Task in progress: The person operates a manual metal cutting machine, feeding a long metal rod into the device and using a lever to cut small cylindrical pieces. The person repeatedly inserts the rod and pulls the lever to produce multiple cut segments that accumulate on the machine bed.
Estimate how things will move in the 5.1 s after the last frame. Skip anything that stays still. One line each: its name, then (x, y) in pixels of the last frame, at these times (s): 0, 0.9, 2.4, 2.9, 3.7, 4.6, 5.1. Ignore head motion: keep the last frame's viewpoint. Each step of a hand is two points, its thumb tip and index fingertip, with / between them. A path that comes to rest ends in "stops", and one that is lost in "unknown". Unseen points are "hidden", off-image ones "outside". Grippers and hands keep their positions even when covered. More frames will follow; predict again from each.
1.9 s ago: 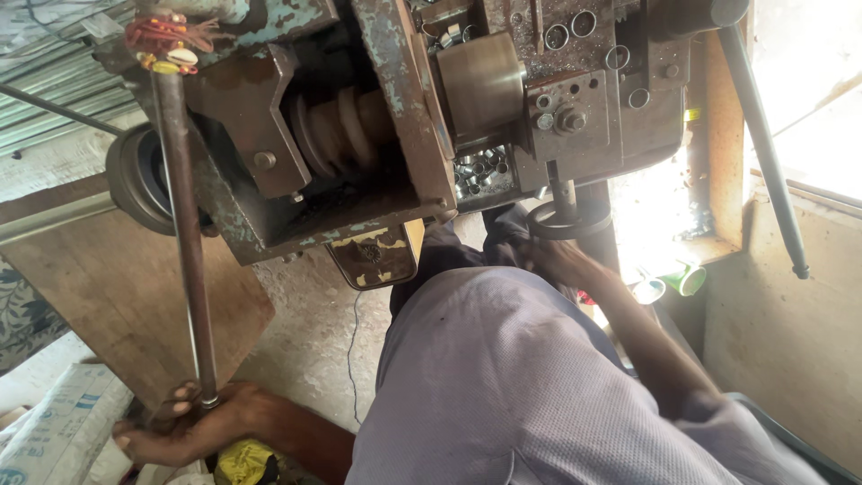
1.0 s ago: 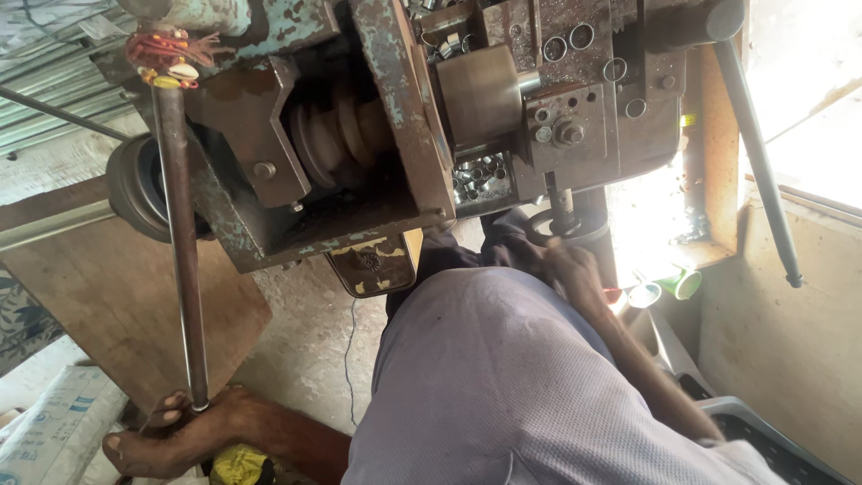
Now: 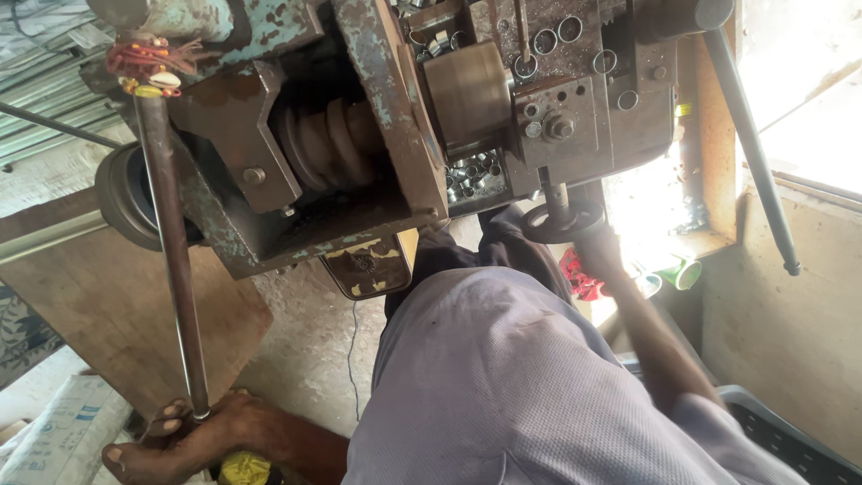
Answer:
left hand: (111, 445)/(152, 431) (115, 454)/(125, 428) (116, 447)/(140, 425) (117, 449)/(149, 424) (114, 454)/(143, 433) (114, 451)/(146, 429) (114, 453)/(154, 430)
right hand: (568, 228)/(566, 226) (584, 221)/(575, 211) (568, 251)/(564, 249) (537, 250)/(536, 225) (597, 220)/(576, 233) (571, 242)/(571, 240) (535, 229)/(542, 223)

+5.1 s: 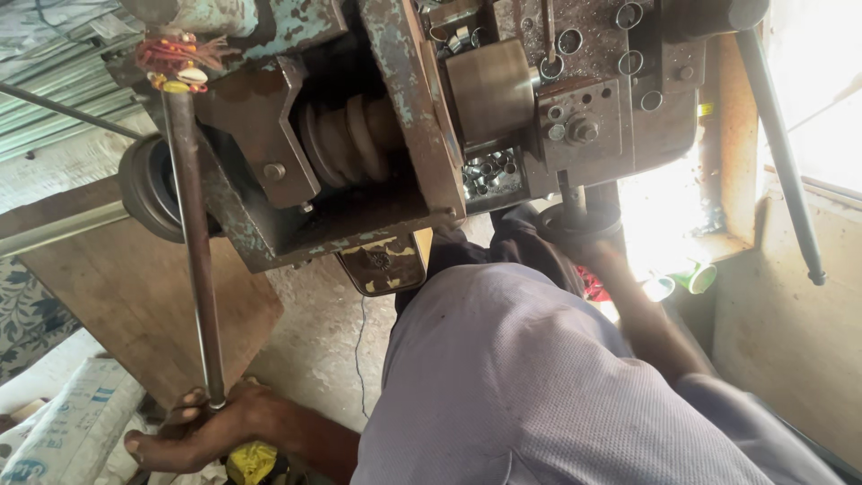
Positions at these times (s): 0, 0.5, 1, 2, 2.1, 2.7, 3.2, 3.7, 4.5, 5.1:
long steel lever with red thread: (198, 247) (217, 256) (224, 256) (228, 248) (225, 249) (269, 261) (272, 259) (240, 253) (231, 245) (202, 261)
left hand: (134, 442)/(171, 420) (219, 406)/(179, 431) (241, 402)/(196, 436) (245, 399)/(209, 421) (232, 404)/(195, 430) (310, 414)/(302, 416) (314, 412)/(307, 407) (265, 401)/(229, 421) (183, 442)/(205, 409) (145, 450)/(183, 429)
right hand: (551, 231)/(558, 225) (575, 222)/(578, 207) (540, 225)/(557, 189) (547, 224)/(569, 179) (545, 223)/(568, 180) (542, 222)/(557, 195) (543, 223)/(566, 183) (539, 224)/(557, 209) (529, 232)/(538, 233) (524, 234)/(533, 233)

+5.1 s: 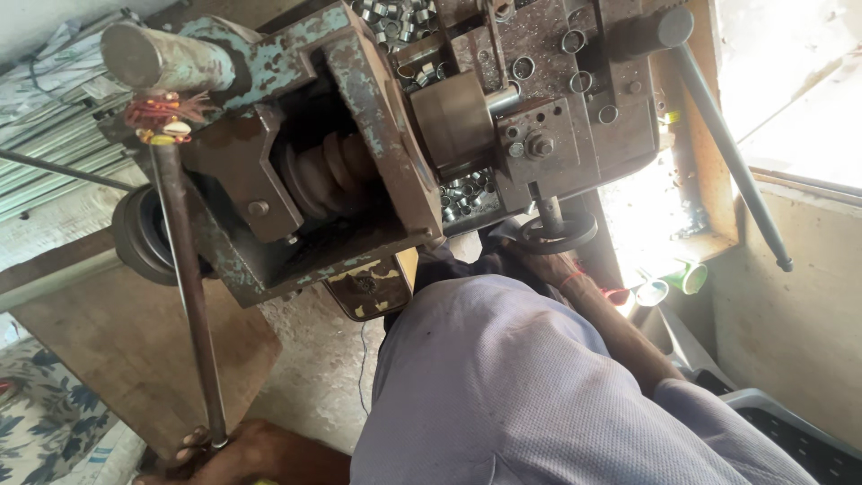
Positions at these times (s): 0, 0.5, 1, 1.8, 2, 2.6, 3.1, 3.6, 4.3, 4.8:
left hand: (135, 482)/(174, 458) (119, 464)/(158, 451) (118, 468)/(158, 456) (124, 466)/(166, 453) (122, 464)/(166, 453) (126, 465)/(170, 452) (124, 465)/(162, 450) (135, 464)/(159, 448) (134, 459)/(165, 437) (131, 461)/(166, 451)
right hand: (505, 245)/(515, 243) (505, 247)/(513, 255) (507, 243)/(509, 255) (545, 242)/(523, 266) (579, 237)/(547, 256) (618, 217)/(573, 233) (569, 238)/(568, 226) (525, 254)/(521, 246) (597, 233)/(562, 237) (611, 228)/(572, 251)

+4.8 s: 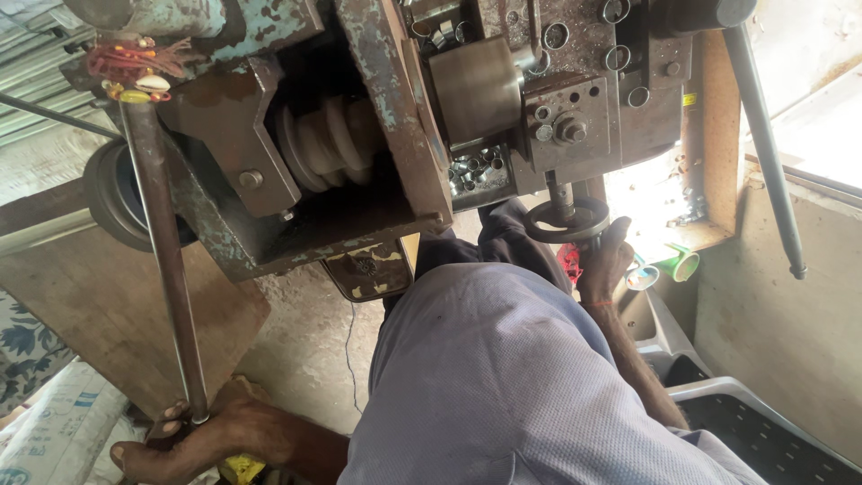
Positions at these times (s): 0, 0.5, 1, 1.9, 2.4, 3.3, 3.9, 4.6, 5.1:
long steel lever with red thread: (167, 259) (163, 262) (179, 259) (207, 266) (209, 266) (192, 281) (175, 266) stops
left hand: (119, 448)/(157, 436) (115, 456)/(152, 433) (196, 418)/(150, 460) (227, 424)/(187, 447) (230, 424)/(193, 444) (153, 472)/(197, 450) (120, 455)/(163, 442) (124, 458)/(172, 445) (127, 458)/(162, 441)
right hand: (629, 221)/(584, 241) (544, 211)/(535, 210) (586, 248)/(578, 209) (575, 237)/(573, 237) (527, 225)/(537, 218) (525, 226)/(525, 225) (544, 224)/(548, 215) (561, 241)/(555, 248) (617, 221)/(577, 245)

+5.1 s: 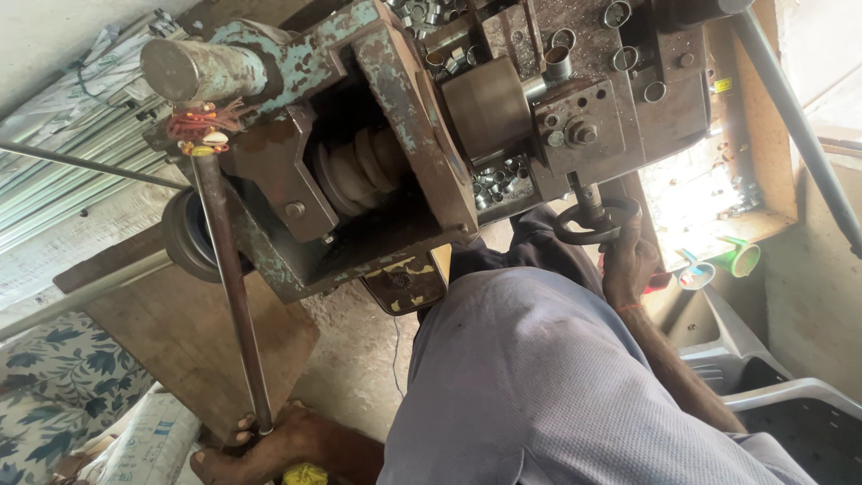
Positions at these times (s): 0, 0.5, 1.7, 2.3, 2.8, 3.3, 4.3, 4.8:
long steel lever with red thread: (233, 288) (234, 286) (263, 288) (256, 288) (241, 299) (236, 293) (253, 286) (234, 295)
left hand: (197, 454)/(224, 440) (197, 457)/(216, 436) (291, 424)/(258, 457) (273, 425)/(232, 461) (199, 476)/(228, 454) (200, 464)/(232, 440) (242, 454)/(242, 427) (194, 463)/(231, 448)
right hand: (639, 218)/(602, 245) (648, 208)/(625, 237) (612, 238)/(599, 215) (596, 227)/(595, 216) (551, 249)/(550, 260) (542, 243)/(546, 244) (566, 234)/(579, 224) (579, 261)/(570, 251)

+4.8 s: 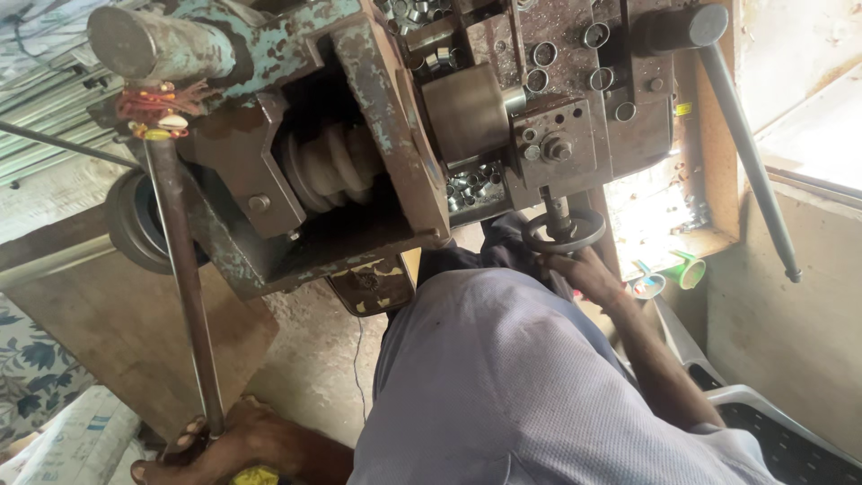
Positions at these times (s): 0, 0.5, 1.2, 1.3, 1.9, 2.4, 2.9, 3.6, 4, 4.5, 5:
long steel lever with red thread: (189, 283) (194, 283) (191, 283) (191, 283) (184, 277) (202, 273) (189, 283) (194, 279) (193, 278) (191, 276) (205, 270)
left hand: (134, 463)/(178, 447) (140, 453)/(186, 443) (147, 459)/(187, 433) (148, 459)/(182, 432) (138, 466)/(144, 433) (230, 401)/(166, 468) (138, 472)/(167, 437) (143, 460)/(181, 440) (144, 463)/(172, 441) (143, 465)/(164, 436) (219, 414)/(169, 470)
right hand: (548, 261)/(540, 252) (532, 259)/(533, 242) (618, 230)/(575, 256) (621, 227)/(579, 254) (572, 226)/(566, 224) (576, 246)/(555, 221) (570, 251)/(566, 248) (606, 232)/(576, 241) (626, 224)/(584, 250) (581, 225)/(574, 226) (582, 247)/(558, 228)

